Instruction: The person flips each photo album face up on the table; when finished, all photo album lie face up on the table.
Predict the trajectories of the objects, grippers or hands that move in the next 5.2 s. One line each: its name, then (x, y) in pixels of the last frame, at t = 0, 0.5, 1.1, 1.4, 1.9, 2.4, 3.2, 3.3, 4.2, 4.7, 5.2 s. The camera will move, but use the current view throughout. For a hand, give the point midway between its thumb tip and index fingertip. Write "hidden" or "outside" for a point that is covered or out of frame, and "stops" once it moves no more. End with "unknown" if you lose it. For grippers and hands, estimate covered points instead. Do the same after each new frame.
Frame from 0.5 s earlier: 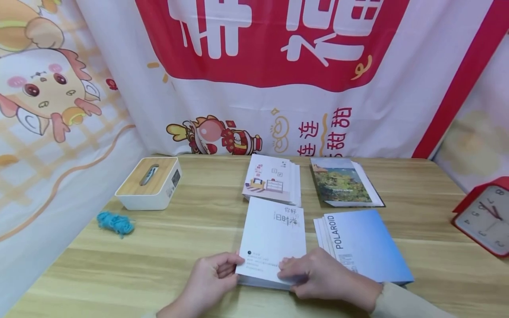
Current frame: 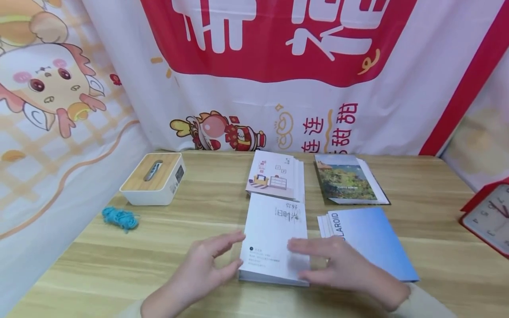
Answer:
blue Polaroid photo album: (371, 243) (371, 243) (371, 243) (371, 243) (369, 242) (369, 241) (374, 227) (373, 226) (360, 230) (358, 234) (355, 231)
left hand: (242, 246) (309, 226) (385, 240) (407, 256) (410, 273) (399, 275) (405, 246) (401, 245) (361, 250) (355, 251) (369, 253)
right hand: (290, 262) (370, 229) (408, 248) (404, 259) (395, 265) (396, 267) (401, 244) (398, 243) (369, 253) (370, 243) (362, 250)

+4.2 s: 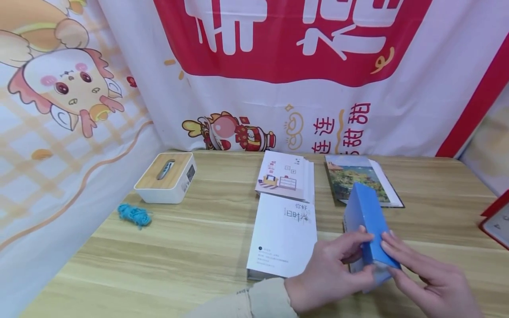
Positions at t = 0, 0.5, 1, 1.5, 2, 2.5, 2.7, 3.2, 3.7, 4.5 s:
blue Polaroid photo album: (368, 232) (366, 236) (364, 233) (366, 233) (364, 234) (360, 237) (361, 240) (362, 242) (367, 250) hidden
left hand: (370, 253) (364, 253) (378, 256) (385, 262) (383, 252) (371, 239) (366, 235) (356, 240) (357, 265) unknown
right hand: (379, 256) (380, 246) (372, 254) (362, 270) (363, 267) (379, 263) (385, 262) (391, 259) (395, 266) unknown

